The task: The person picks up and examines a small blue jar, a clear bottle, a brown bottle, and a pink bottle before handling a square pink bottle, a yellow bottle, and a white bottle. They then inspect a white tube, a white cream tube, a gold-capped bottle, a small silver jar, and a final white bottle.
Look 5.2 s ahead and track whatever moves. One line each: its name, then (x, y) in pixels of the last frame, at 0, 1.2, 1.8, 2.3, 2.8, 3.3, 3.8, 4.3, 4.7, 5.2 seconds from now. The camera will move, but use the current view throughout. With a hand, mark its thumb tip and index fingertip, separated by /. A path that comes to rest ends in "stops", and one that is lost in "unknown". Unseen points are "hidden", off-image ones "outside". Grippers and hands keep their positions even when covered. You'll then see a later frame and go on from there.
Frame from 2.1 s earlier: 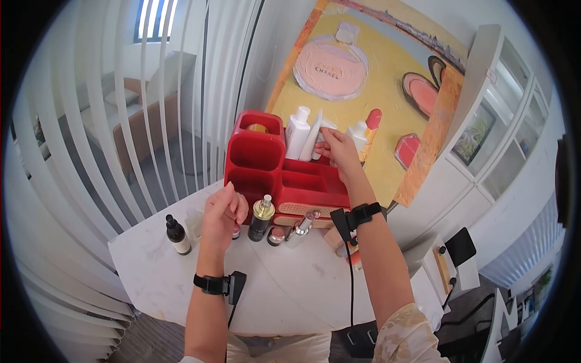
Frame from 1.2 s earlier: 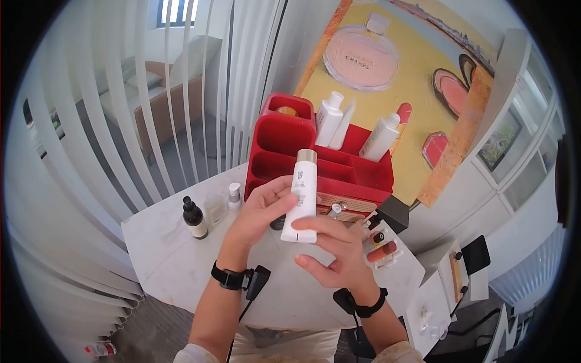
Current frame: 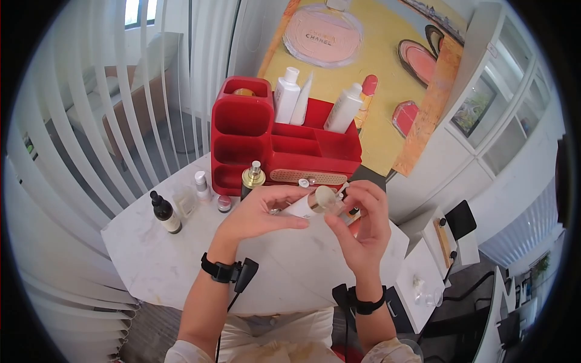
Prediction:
white tube with gold cap: (310, 204) (320, 236) (321, 195) stops
large white bottle with green label: (344, 109) (344, 109) (344, 109) (344, 109) (344, 109) (341, 105) (342, 102) (323, 141) (296, 167) (290, 168)
left hand: (303, 225)/(312, 194) (303, 210)/(312, 191) (265, 176)/(286, 182) (256, 162)/(265, 182) (247, 157)/(243, 198) (245, 161)/(248, 204) (244, 163)/(255, 199) (252, 165)/(269, 178) (284, 174)/(287, 161) (297, 182)/(291, 168)
right hand: (324, 219)/(344, 192) (303, 257)/(311, 244) (310, 207)/(321, 199) (328, 193)/(337, 182) (316, 146)/(321, 130) (327, 112)/(335, 99) (332, 99)/(345, 84) (338, 127)/(346, 100) (323, 148)/(316, 121) (301, 165)/(301, 141)

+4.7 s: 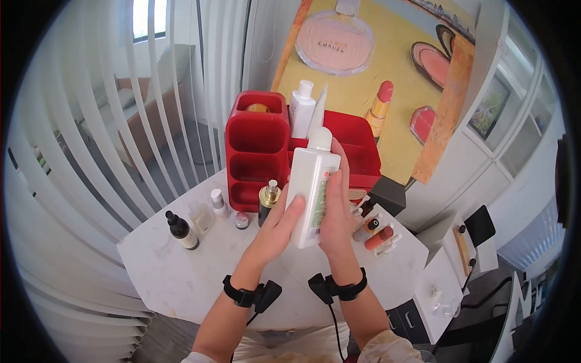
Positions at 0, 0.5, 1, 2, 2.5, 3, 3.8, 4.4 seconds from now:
large white bottle with green label: (311, 189) (305, 190) (331, 209) (231, 238) (237, 232) stops
smaller white square bottle: (302, 109) (302, 109) (302, 109) (302, 109) (302, 109) (302, 109) (305, 110) (315, 88)
left hand: (299, 195)/(303, 180) (313, 203)/(307, 188) (337, 228)/(328, 202) (253, 250)/(233, 223) (241, 240)/(212, 212) (328, 131)/(310, 86) (315, 125)/(305, 89) (325, 81)/(309, 56)
right hand: (339, 169)/(331, 139) (318, 186)/(317, 159) (358, 207)/(340, 178) (353, 201)/(326, 203) stops

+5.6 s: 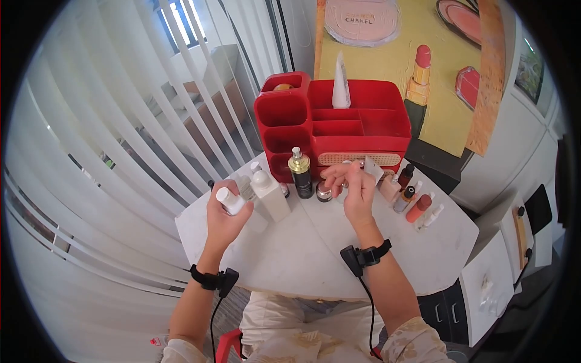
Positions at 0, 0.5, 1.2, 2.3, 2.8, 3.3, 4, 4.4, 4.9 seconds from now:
smaller white square bottle: (231, 201) (247, 209) hidden (250, 209) (250, 209) (250, 209) (250, 209) (250, 209) (245, 207)
white cream tube with printed text: (340, 83) (340, 83) (340, 83) (343, 80) (328, 58) (317, 166) (316, 212) (311, 216) (308, 217)
left hand: (250, 205)/(236, 194) (250, 196)/(240, 187) (353, 201)/(345, 198) (356, 70)/(347, 66) (323, 30)/(326, 23) (322, 140)/(321, 123) (317, 204)/(313, 197) (289, 204)/(285, 197) (256, 212)/(226, 186)
right hand: (353, 163)/(328, 178) (354, 163)/(327, 178) (353, 161)/(329, 178) (359, 160)/(331, 177) (355, 161)/(333, 178) (356, 166)/(335, 151) (363, 160)/(338, 159) (340, 170)/(328, 171) (302, 220)/(295, 206)

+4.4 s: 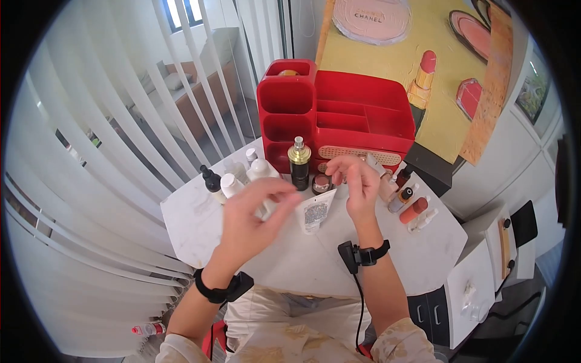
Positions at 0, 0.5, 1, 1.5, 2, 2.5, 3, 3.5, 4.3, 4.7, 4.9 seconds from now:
smaller white square bottle: (233, 189) (238, 197) (249, 218) (297, 221) stops
white cream tube with printed text: (315, 211) (310, 212) (313, 205) (321, 196) (320, 198) (323, 197) (318, 196) stops
left hand: (292, 198)/(288, 190) (251, 202)/(220, 172) (265, 230)/(241, 197) (309, 238)/(291, 198) (221, 176)/(223, 174) (204, 126)/(220, 149) (195, 145)/(208, 173) (203, 142)/(213, 170) (205, 141)/(217, 167) stops
right hand: (347, 166)/(332, 165) (302, 215)/(295, 199) (300, 205)/(294, 194) (308, 192)/(303, 180) (312, 190)/(305, 178) (318, 183)/(313, 172) (322, 181)/(313, 169) (327, 176)/(317, 165) (382, 123)/(376, 115) (438, 213)/(440, 207) (427, 228)/(432, 217)

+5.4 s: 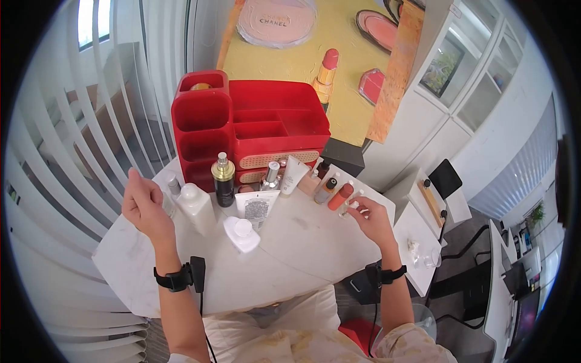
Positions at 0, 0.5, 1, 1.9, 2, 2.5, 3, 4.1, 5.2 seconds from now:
clear nail polish bottle: (350, 208) (356, 213) (338, 143) (237, 96) stops
white nail polish bottle: (356, 198) (356, 198) (356, 198) hidden hidden hidden (357, 197) (320, 81) (333, 81)
right hand: (351, 211)/(352, 201) (359, 213)/(361, 206) (349, 143)/(349, 133) (237, 95)/(241, 90) (239, 93)/(243, 86) (325, 107)/(327, 96) (352, 203)/(358, 189) (322, 98)/(303, 83) (333, 96)/(311, 79)

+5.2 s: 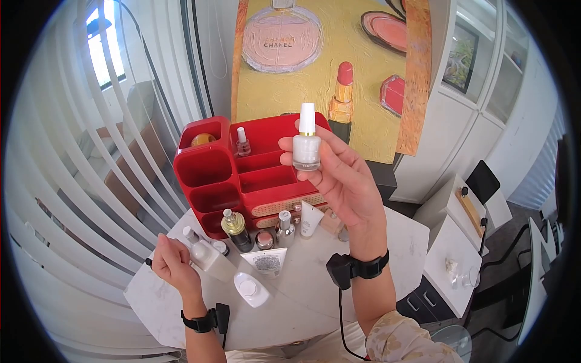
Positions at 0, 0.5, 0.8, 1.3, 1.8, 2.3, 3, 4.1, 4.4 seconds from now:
white nail polish bottle: (306, 141) (306, 143) (306, 142) (274, 156) (238, 143) (236, 146) (231, 155) stops
small yellow bottle with white cap: hidden hidden hidden hidden hidden hidden hidden (386, 189) (345, 179)
right hand: (325, 144)/(301, 124) (313, 153)/(297, 125) (306, 161)/(297, 125) (282, 162)/(288, 139) (243, 149)/(253, 137) (244, 148)/(246, 145) (336, 155)/(334, 145) (400, 179)/(390, 178) (357, 165)/(340, 153)

